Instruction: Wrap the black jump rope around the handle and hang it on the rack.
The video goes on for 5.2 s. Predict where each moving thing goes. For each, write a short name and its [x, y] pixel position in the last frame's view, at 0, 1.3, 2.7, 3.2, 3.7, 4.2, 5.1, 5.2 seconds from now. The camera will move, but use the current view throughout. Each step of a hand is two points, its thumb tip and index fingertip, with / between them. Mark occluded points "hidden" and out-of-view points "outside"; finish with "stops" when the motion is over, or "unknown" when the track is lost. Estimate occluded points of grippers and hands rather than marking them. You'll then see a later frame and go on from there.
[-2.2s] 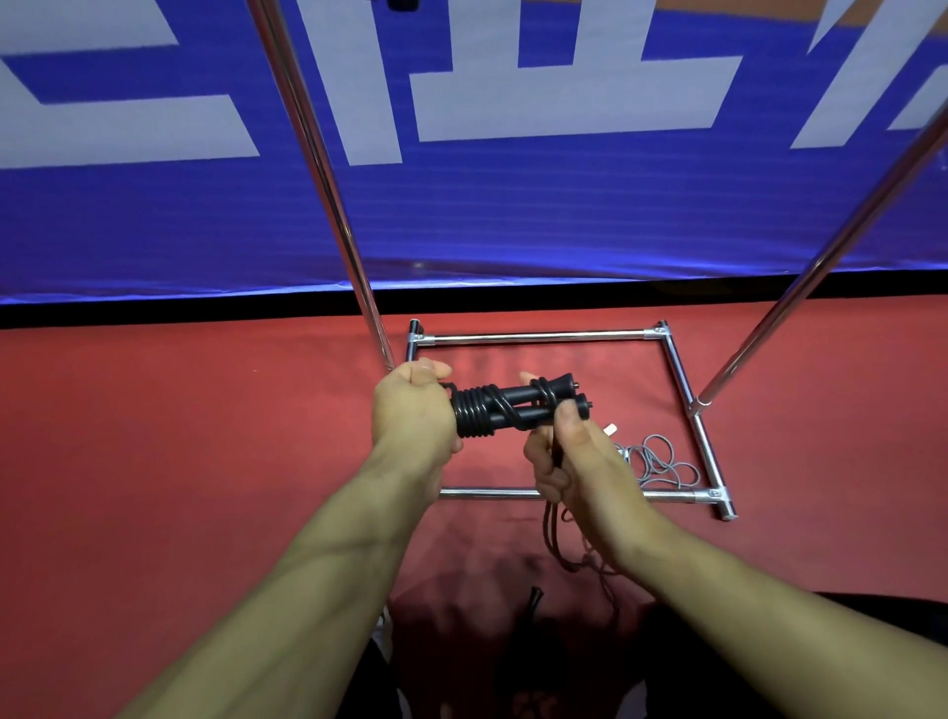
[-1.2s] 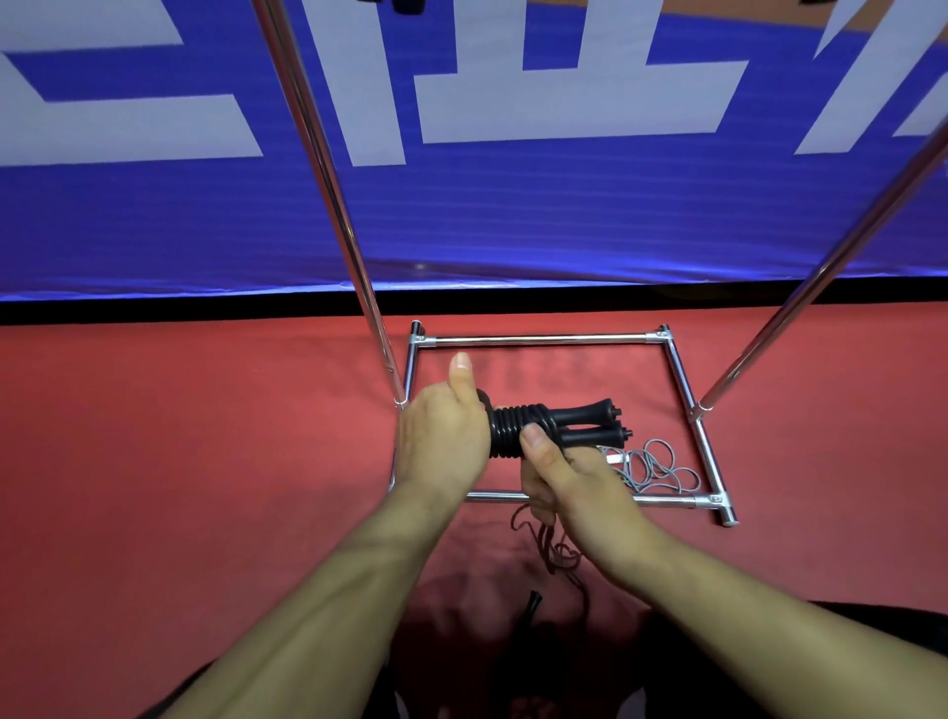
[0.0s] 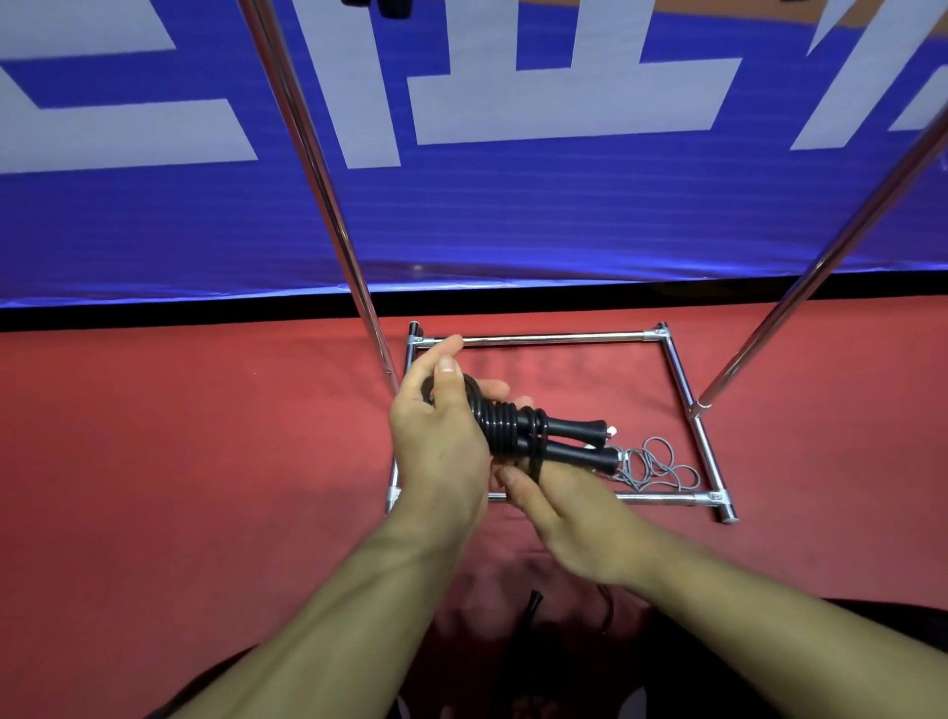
black jump rope: [518, 431] [464, 418] [471, 422] [492, 434] [503, 427] [492, 463] [483, 413] [473, 406]
left hand: [440, 359]/[464, 337] [384, 386]/[401, 377] [389, 398]/[399, 384] [406, 401]/[428, 396] [427, 389]/[451, 389] [443, 388]/[464, 398] [401, 382]/[422, 375] [389, 381]/[408, 374]
right hand: [500, 466]/[488, 485] [518, 465]/[487, 455] [516, 457]/[531, 459] [524, 420]/[528, 489] [526, 424]/[544, 485] [557, 432]/[524, 417] [522, 449]/[545, 457] [537, 434]/[522, 430]

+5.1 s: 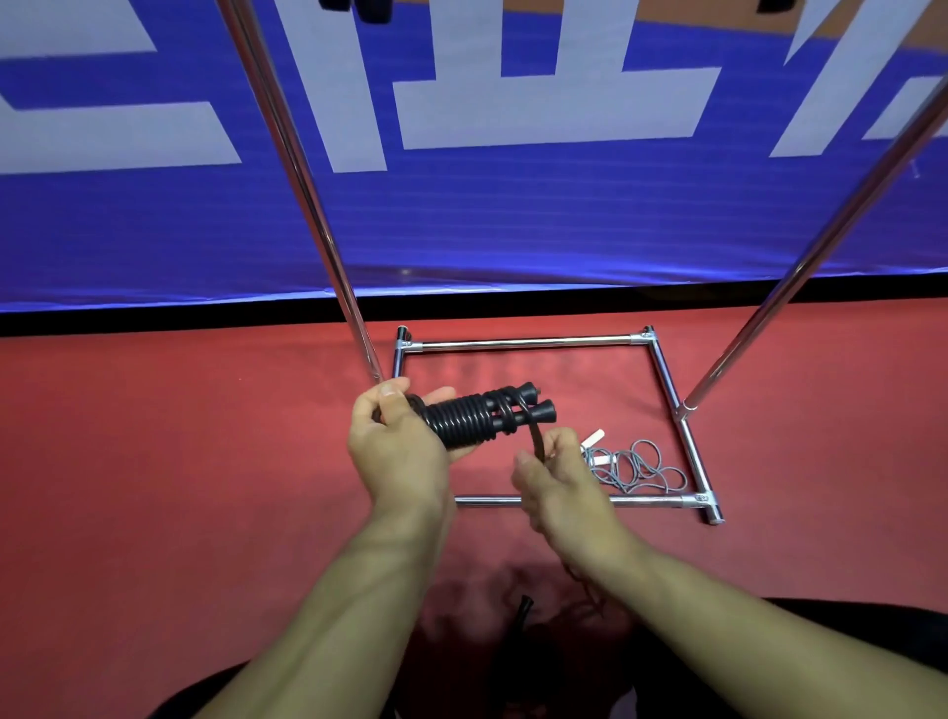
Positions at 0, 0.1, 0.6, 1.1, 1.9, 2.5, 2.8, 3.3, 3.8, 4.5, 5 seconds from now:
black jump rope: [468, 418] [457, 411] [477, 421] [485, 430] [459, 422] [445, 407] [467, 410] [492, 409] [457, 434] [496, 474] [446, 407]
left hand: [385, 387]/[406, 380] [373, 386]/[392, 379] [398, 391]/[421, 386] [413, 386]/[441, 394] [373, 367]/[395, 369] [352, 372]/[379, 372] [377, 374]/[406, 376] [410, 366]/[433, 368] [385, 386]/[408, 386] [447, 397]/[464, 408] [364, 378]/[384, 378]
right hand: [507, 454]/[530, 461] [522, 438]/[507, 435] [544, 403]/[507, 380] [511, 429]/[523, 499] [531, 438]/[530, 431] [506, 428]/[483, 437] [512, 414]/[491, 406] [542, 415]/[558, 464] [505, 445]/[491, 452] [528, 427]/[527, 395] [509, 441]/[508, 417]

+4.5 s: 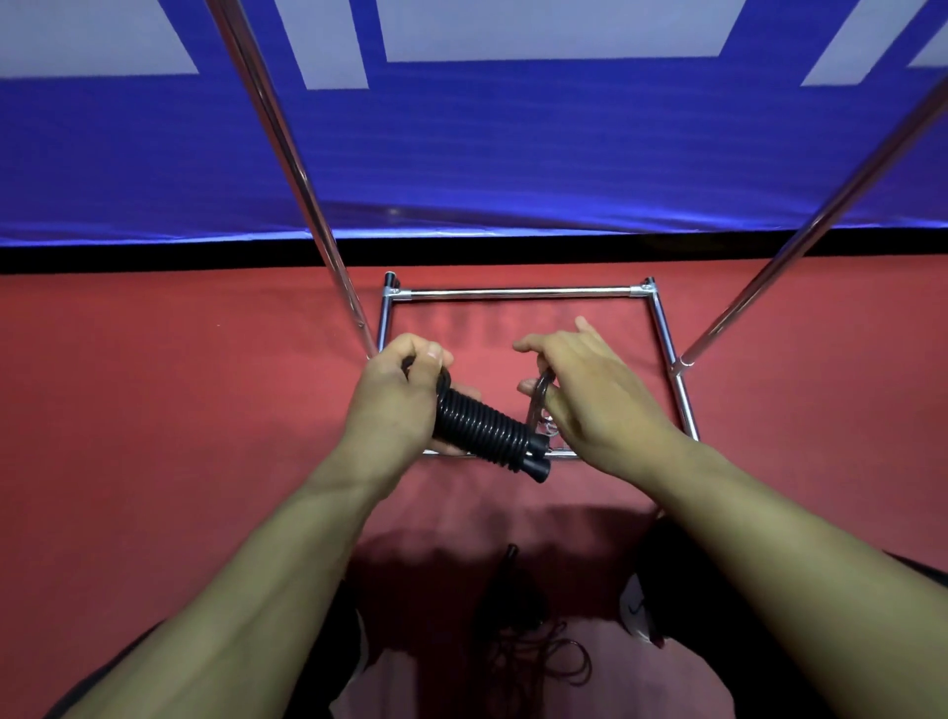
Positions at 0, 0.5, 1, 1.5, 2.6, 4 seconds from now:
black jump rope: [483, 431] [429, 358] [451, 368] [480, 365] [467, 386] [461, 384]
left hand: [431, 347]/[450, 360] [337, 324]/[360, 324] [363, 337]/[388, 335] [394, 336]/[421, 338] [388, 326]/[412, 331] [387, 364]/[401, 359]
right hand: [519, 381]/[519, 347] [498, 397]/[498, 371] [516, 361]/[501, 394] [524, 345]/[501, 361] [501, 419]/[499, 440] [515, 364]/[485, 350]

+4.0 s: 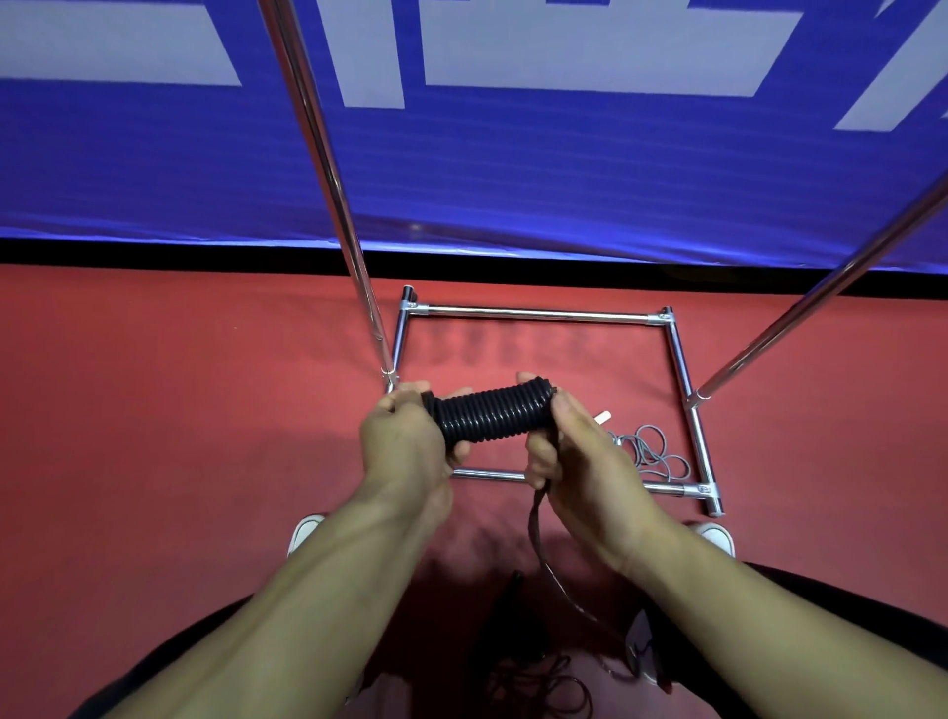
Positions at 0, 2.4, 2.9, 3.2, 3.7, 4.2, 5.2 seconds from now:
black jump rope: [489, 414] [527, 537] [505, 493] [529, 486] [546, 482] [542, 486] [522, 415]
left hand: [414, 388]/[428, 384] [526, 403]/[543, 429] [496, 379]/[500, 392] [521, 381]/[515, 408] [525, 380]/[546, 418] [510, 371]/[579, 401] [529, 424]/[537, 410]
right hand: [547, 399]/[515, 380] [520, 550]/[544, 527] [597, 402]/[511, 419] [559, 382]/[549, 421] [577, 385]/[549, 334] [538, 394]/[511, 373] [515, 417]/[536, 421]

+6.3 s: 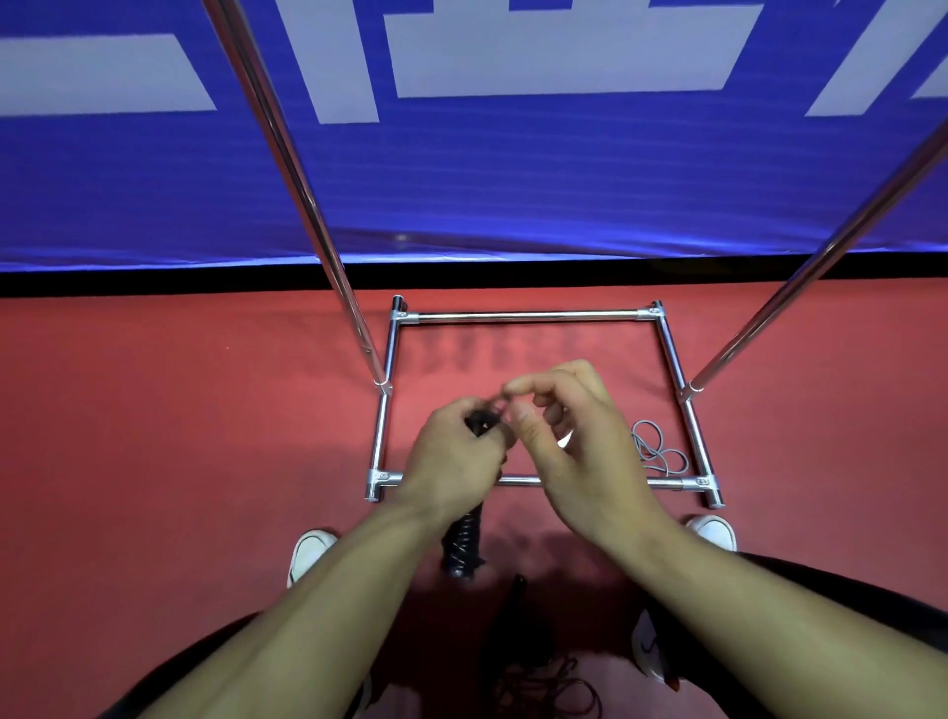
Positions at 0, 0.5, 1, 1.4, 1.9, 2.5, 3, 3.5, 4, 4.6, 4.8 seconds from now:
black jump rope: [465, 526] [485, 454] [490, 464] [491, 425] [500, 427] [471, 428] [518, 469] [694, 504] outside outside outside
left hand: [506, 419]/[506, 433] [502, 381]/[496, 392] [499, 365]/[494, 361] [510, 417]/[519, 407] [512, 425]/[518, 436] [481, 398]/[497, 381] [522, 373]/[545, 376] [711, 376]/[750, 364] unknown
right hand: [509, 408]/[508, 393] [465, 473]/[490, 390] [452, 487]/[462, 406] [495, 400]/[490, 387] [495, 411]/[513, 416] [514, 422]/[520, 446] [546, 350]/[547, 364] [758, 332]/[716, 372] unknown

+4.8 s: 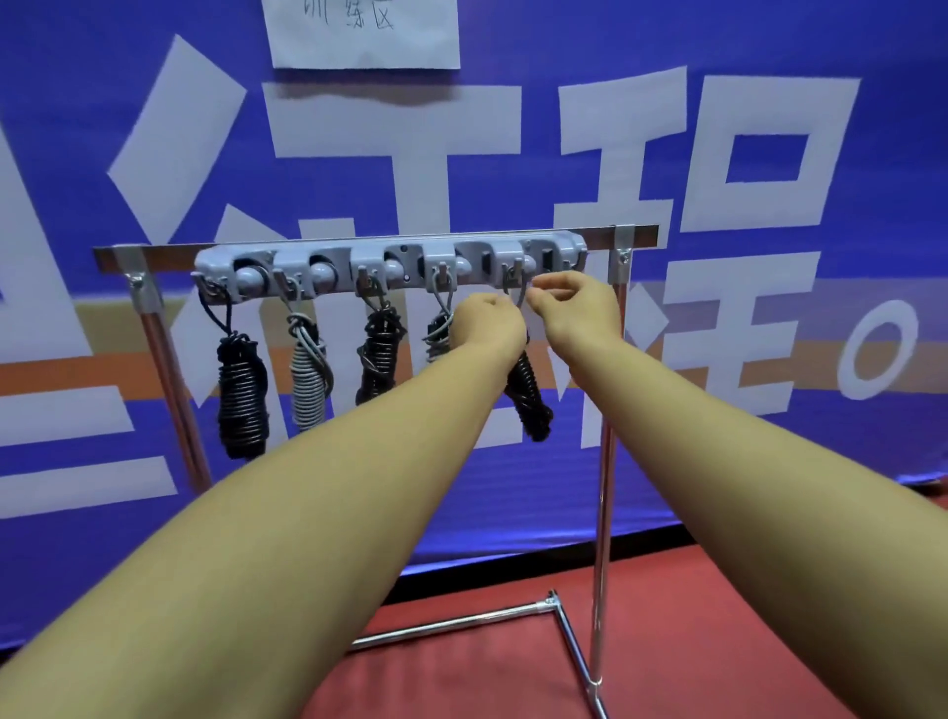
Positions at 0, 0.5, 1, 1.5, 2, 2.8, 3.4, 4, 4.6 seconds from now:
black jump rope: outside outside outside outside outside [342, 710] [360, 700] [377, 700] [334, 681]
left hand: [501, 299]/[513, 305] [380, 610]/[391, 592] outside outside outside [302, 654]/[318, 686] [274, 673]/[296, 678] [275, 682]/[287, 679] [357, 675]/[360, 661]
right hand: [532, 287]/[531, 282] [410, 593]/[398, 594] outside outside outside [381, 653]/[366, 674] [407, 638]/[406, 647] [460, 591]/[459, 622] [369, 678]/[357, 673]

